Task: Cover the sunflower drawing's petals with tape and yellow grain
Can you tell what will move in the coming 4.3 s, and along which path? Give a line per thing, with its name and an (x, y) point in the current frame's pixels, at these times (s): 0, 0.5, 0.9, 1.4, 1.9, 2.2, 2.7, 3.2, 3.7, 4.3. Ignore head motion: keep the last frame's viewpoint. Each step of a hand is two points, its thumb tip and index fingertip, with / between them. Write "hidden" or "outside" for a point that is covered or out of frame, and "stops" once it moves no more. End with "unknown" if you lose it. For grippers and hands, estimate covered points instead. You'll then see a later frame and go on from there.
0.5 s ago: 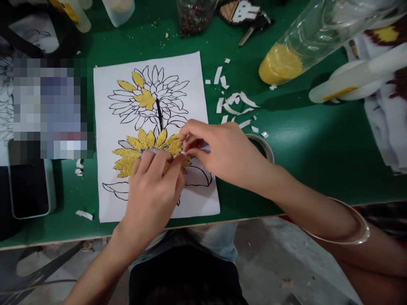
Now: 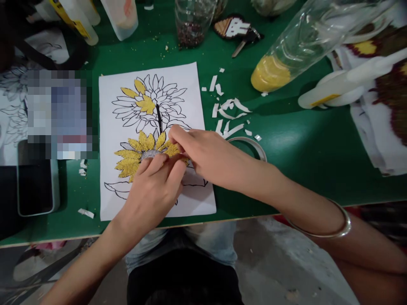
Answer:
left hand: (174, 173)/(181, 173) (174, 172)/(182, 172) (177, 171)/(185, 168) (175, 177)/(183, 180) (177, 179)/(185, 180) (179, 178)/(182, 182) (177, 172)/(174, 164) (180, 183)/(182, 185) (186, 191)/(188, 187) (182, 188)/(186, 185)
right hand: (192, 154)/(170, 149) (191, 164)/(181, 156) (192, 165)/(188, 156) (194, 159)/(188, 153) (196, 158)/(191, 153) (195, 147)/(192, 143) (192, 157)/(185, 139) (190, 148)/(184, 158) (190, 151)/(184, 164) (187, 146)/(179, 155)

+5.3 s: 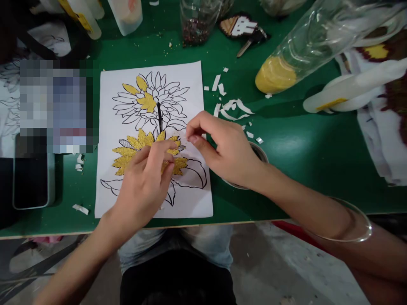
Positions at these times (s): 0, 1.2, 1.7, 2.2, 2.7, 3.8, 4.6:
left hand: (168, 163)/(177, 146) (173, 153)/(182, 155) (171, 154)/(184, 148) (179, 154)/(185, 155) (179, 154)/(183, 157) (171, 155)/(186, 159) (180, 154)/(182, 160)
right hand: (193, 136)/(188, 144) (195, 137)/(186, 136) (196, 135)/(185, 135) (193, 134)/(183, 135) (193, 135)/(184, 135) (197, 139)/(189, 137) (190, 135)/(187, 137)

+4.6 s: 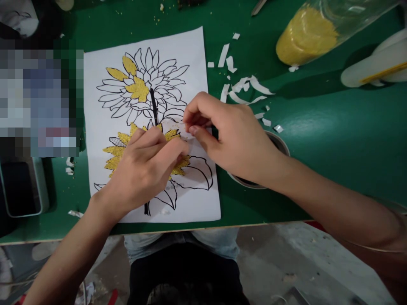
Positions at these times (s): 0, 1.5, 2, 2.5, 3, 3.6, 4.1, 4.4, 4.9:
thin translucent tape strip: (184, 131) (171, 125) (166, 141) (165, 156) (171, 155) stops
left hand: (179, 152)/(181, 160) (166, 139)/(166, 134) (160, 140)/(157, 153) (131, 133)/(138, 151) (152, 149)/(152, 164) (197, 204)/(185, 216) stops
right hand: (191, 128)/(187, 131) (195, 130)/(181, 135) (190, 137)/(162, 146) (189, 155)/(182, 168) (185, 151)/(173, 161) (180, 149)/(184, 161) (182, 149)/(180, 158) (183, 147)/(183, 158) (182, 151)/(190, 161)

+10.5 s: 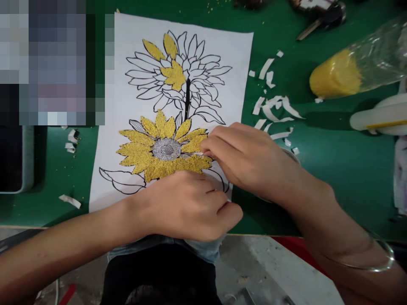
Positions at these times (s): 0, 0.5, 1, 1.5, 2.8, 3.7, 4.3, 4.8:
small white double-sided tape piece: hidden hidden hidden hidden (248, 144) (245, 168) (231, 158) (231, 150)
left hand: (219, 204)/(206, 218) (220, 203)/(206, 216) (222, 207)/(206, 216) (224, 182)/(219, 190) (227, 142)/(255, 134) (251, 165)/(236, 172) (226, 139)/(216, 153) (225, 155)/(227, 165)
right hand: (212, 147)/(210, 159) (210, 141)/(203, 155) (220, 134)/(212, 144) (313, 79)/(304, 76) (251, 146)/(255, 164) (250, 174)/(254, 163) (237, 166)/(241, 184) (228, 156)/(230, 162)

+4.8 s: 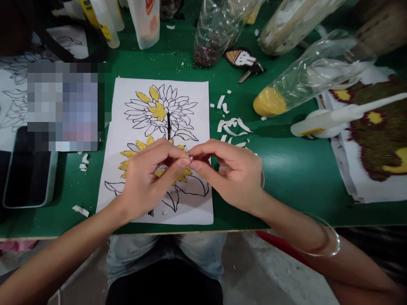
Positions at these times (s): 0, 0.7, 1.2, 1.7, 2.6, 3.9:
left hand: (187, 162)/(190, 168) (185, 159)/(184, 162) (182, 161)/(185, 169) (174, 163)/(178, 170) (160, 141)/(152, 147) (188, 157)/(177, 142)
right hand: (190, 163)/(191, 166) (195, 157)/(188, 167) (191, 162)/(194, 168) (192, 162)/(196, 167) (201, 162)/(199, 166) (191, 160)/(196, 166)

